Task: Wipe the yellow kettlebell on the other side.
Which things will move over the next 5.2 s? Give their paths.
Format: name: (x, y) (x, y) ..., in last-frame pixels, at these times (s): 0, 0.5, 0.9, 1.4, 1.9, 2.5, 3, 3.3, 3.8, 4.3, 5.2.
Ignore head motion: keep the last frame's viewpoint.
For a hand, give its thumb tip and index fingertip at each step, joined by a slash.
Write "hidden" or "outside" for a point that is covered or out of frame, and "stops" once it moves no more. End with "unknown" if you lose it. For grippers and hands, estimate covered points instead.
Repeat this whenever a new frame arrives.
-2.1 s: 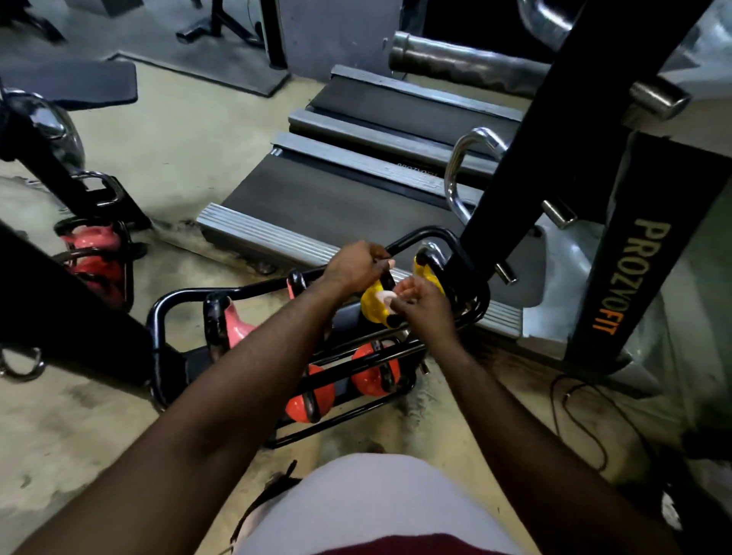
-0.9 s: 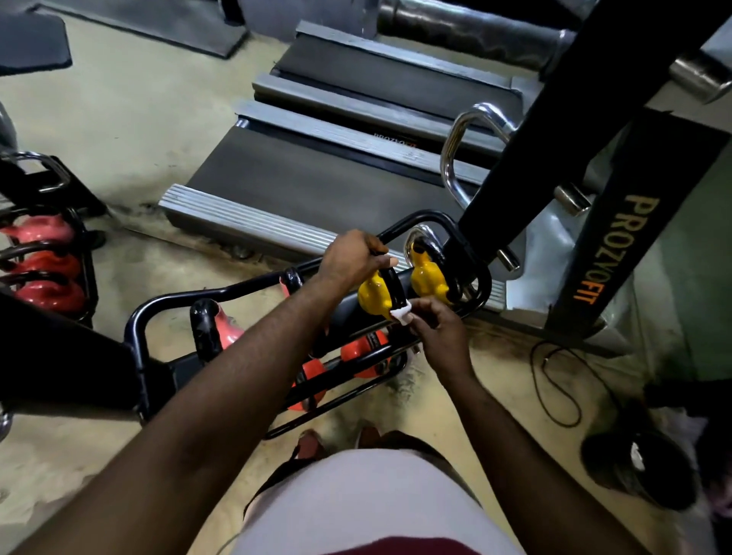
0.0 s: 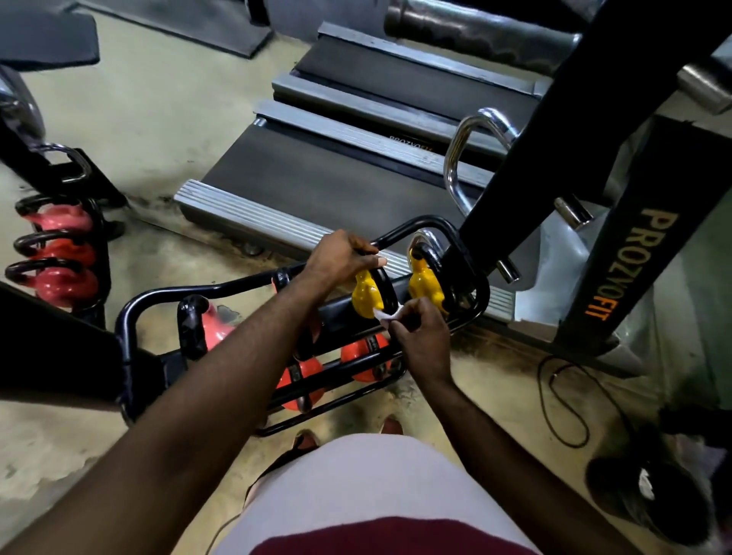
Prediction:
white wipe: (387, 316) (399, 324) (384, 280) (380, 279) (383, 270) (358, 259) (380, 264) (365, 265) (373, 255) (362, 258) (359, 262)
left hand: (385, 261)/(374, 252) (394, 266)/(383, 255) (388, 265)/(381, 257) (380, 254)/(379, 266) (402, 326)/(398, 299) (398, 317)/(396, 298) (396, 325)/(395, 302) (397, 322)/(396, 298) (394, 325)/(393, 299) (392, 329)/(400, 307) (385, 331)/(397, 306)
right hand: (388, 323)/(402, 322) (400, 326)/(409, 324) (386, 278)/(394, 278) (386, 277)/(396, 285) (382, 266)/(395, 264) (359, 268)/(363, 258) (383, 263)/(390, 266) (359, 265)/(367, 256) (383, 263)/(374, 275) (364, 251)/(370, 249) (361, 250)/(369, 248)

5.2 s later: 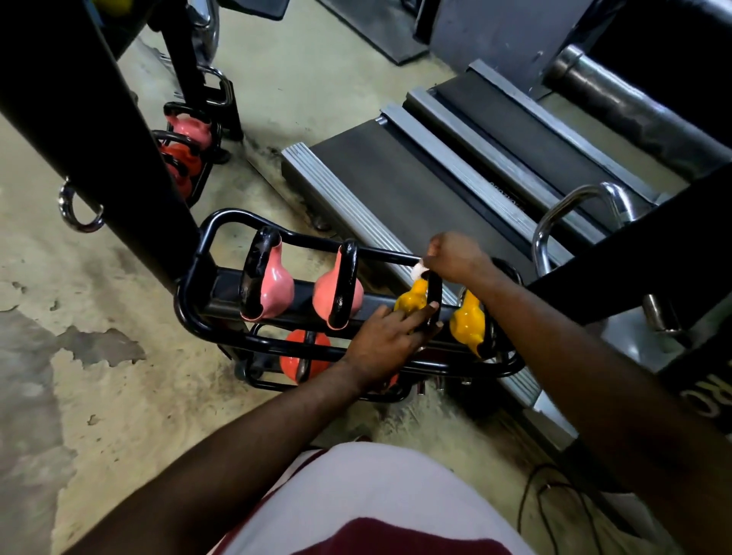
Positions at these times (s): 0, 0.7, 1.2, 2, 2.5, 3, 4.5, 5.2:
white wipe: (419, 271) (438, 288) (432, 296) (436, 319) (444, 295) (431, 303) (498, 301) (487, 334)
left hand: (414, 341)/(435, 325) (423, 269)/(433, 253) (436, 276)/(434, 274) (442, 281)/(436, 269) (438, 285)/(434, 273) (439, 287)/(437, 272) (473, 280)/(474, 264) (505, 310)/(496, 287)
right hand: (426, 261)/(434, 263) (439, 301)/(422, 299) (437, 297)/(442, 301) (430, 321)/(459, 329) (443, 304)/(444, 305) (421, 306)/(434, 305) (499, 301)/(505, 302) (475, 343)/(494, 343)

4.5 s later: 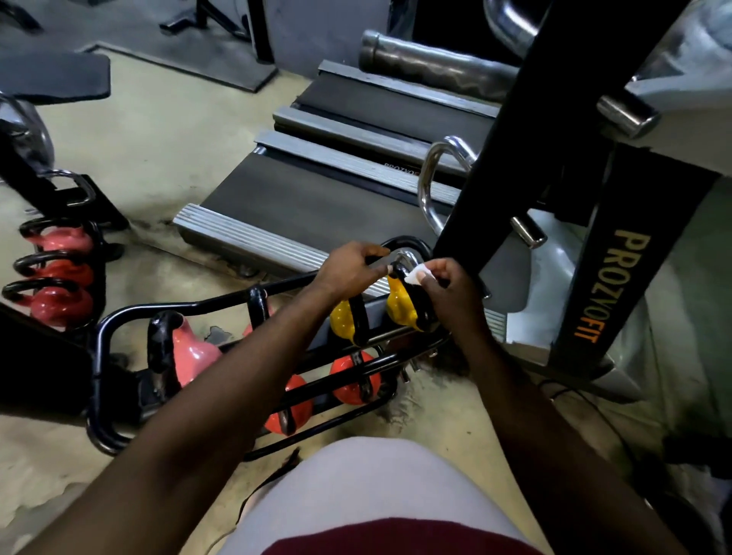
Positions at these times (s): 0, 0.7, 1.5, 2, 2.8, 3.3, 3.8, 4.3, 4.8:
white wipe: (417, 275) (424, 307) (419, 293) (424, 316) (420, 281) (431, 277) (410, 265) (398, 261) (402, 269)
left hand: (389, 266)/(386, 251) (429, 279)/(415, 261) (424, 275)/(416, 258) (421, 277)/(410, 260) (426, 241)/(414, 273) (407, 288)/(410, 274) (418, 342)/(423, 326) (421, 338)/(423, 321) (418, 337)/(428, 312)
right hand: (419, 274)/(424, 273) (419, 320)/(433, 313) (420, 295)/(423, 287) (419, 326)/(434, 317) (409, 281)/(429, 284) (426, 287)/(436, 281) (415, 265)/(418, 265) (404, 255)/(411, 254) (402, 257)/(411, 258)

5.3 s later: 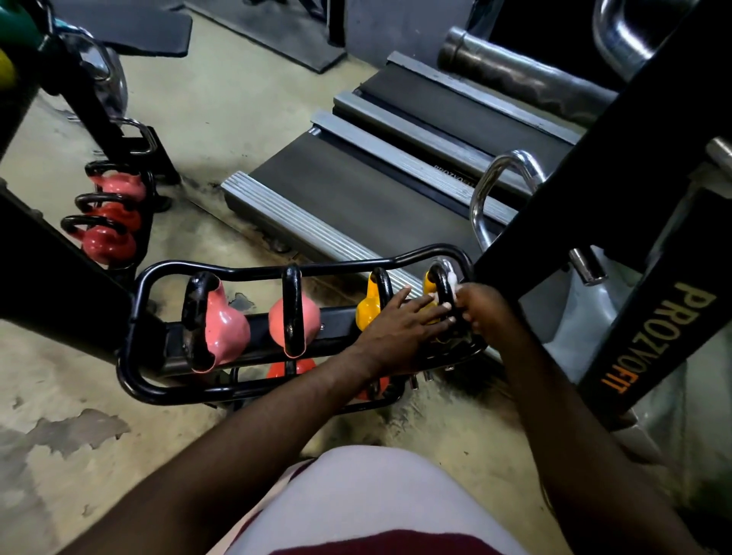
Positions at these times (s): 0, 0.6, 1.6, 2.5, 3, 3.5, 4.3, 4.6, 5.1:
white wipe: (451, 280) (423, 266) (429, 269) (431, 285) (437, 288) (444, 291) (444, 317) (443, 298) (443, 328)
left hand: (425, 351)/(440, 328) (426, 350)/(447, 322) (425, 362)/(446, 328) (427, 265)/(429, 257) (444, 269)/(443, 270) (445, 265)/(444, 265) (446, 262)/(440, 265) (456, 278)/(441, 265) (458, 285)/(444, 266)
right hand: (455, 295)/(452, 304) (435, 259)/(435, 262) (441, 261)/(446, 260) (436, 290)/(436, 286) (434, 301)/(443, 280) (448, 299)/(450, 294) (448, 314)/(446, 311) (434, 300)/(448, 297) (442, 340)/(456, 335)

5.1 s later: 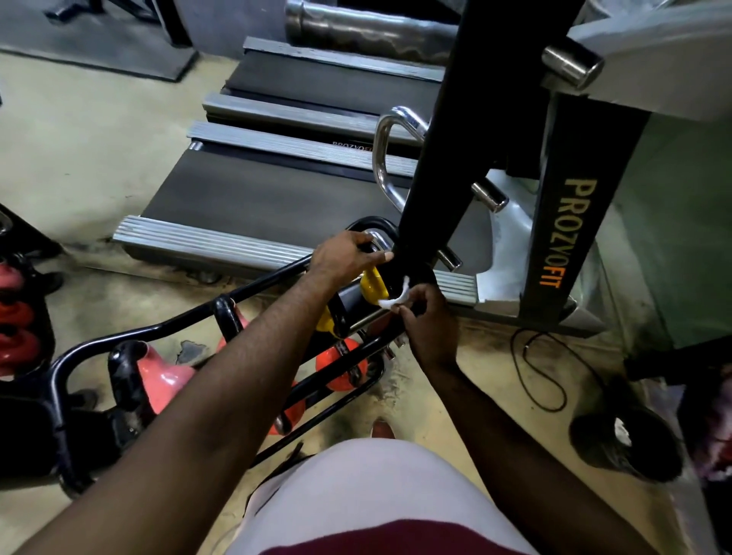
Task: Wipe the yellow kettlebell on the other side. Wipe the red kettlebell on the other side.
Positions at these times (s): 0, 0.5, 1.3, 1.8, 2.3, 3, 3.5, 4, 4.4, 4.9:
white wipe: (396, 298) (391, 293) (384, 275) (388, 272) (418, 325) (348, 460) (272, 409) (274, 423) stops
left hand: (394, 253)/(376, 239) (392, 253)/(375, 244) (387, 252)/(373, 246) (390, 246)/(375, 235) (395, 268)/(400, 260) (296, 485)/(297, 476) (264, 399)/(264, 385) (270, 392)/(267, 382) stops
right hand: (399, 308)/(409, 298) (407, 289)/(388, 279) (385, 273)/(382, 259) (388, 270)/(392, 270) (426, 323)/(425, 320) (356, 456)/(356, 454) (272, 410)/(277, 407) (271, 425)/(278, 420) (275, 426)/(284, 422) (273, 420)/(278, 420)

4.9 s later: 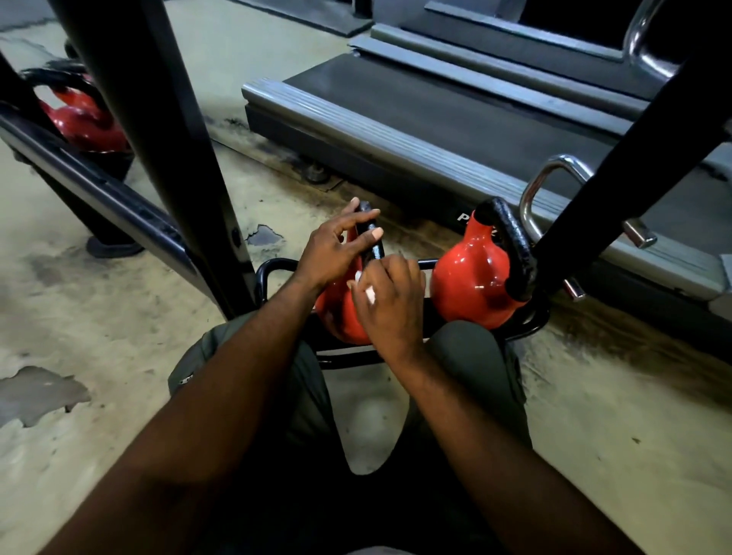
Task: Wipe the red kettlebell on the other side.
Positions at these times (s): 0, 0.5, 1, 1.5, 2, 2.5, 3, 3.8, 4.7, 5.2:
white wipe: (367, 289) (380, 306) (372, 293) (357, 235) (361, 210) (352, 218) (352, 209) (353, 218) (380, 235) hidden
left hand: (379, 232)/(380, 210) (378, 238)/(377, 215) (364, 232)/(367, 216) (345, 218)/(356, 208) (375, 261)/(371, 242) (380, 258)/(376, 236) (368, 256)/(366, 236) (372, 288)/(372, 254) (377, 304)/(380, 271) (371, 307)/(378, 280)
right hand: (359, 280)/(370, 281) (376, 315)/(394, 308) (366, 297)/(374, 291) (367, 230)/(368, 233) (369, 208)/(374, 214) (352, 212)/(359, 208) (356, 205)/(356, 213) (362, 216)/(364, 217) (379, 246)/(371, 247) (351, 238)/(352, 236)

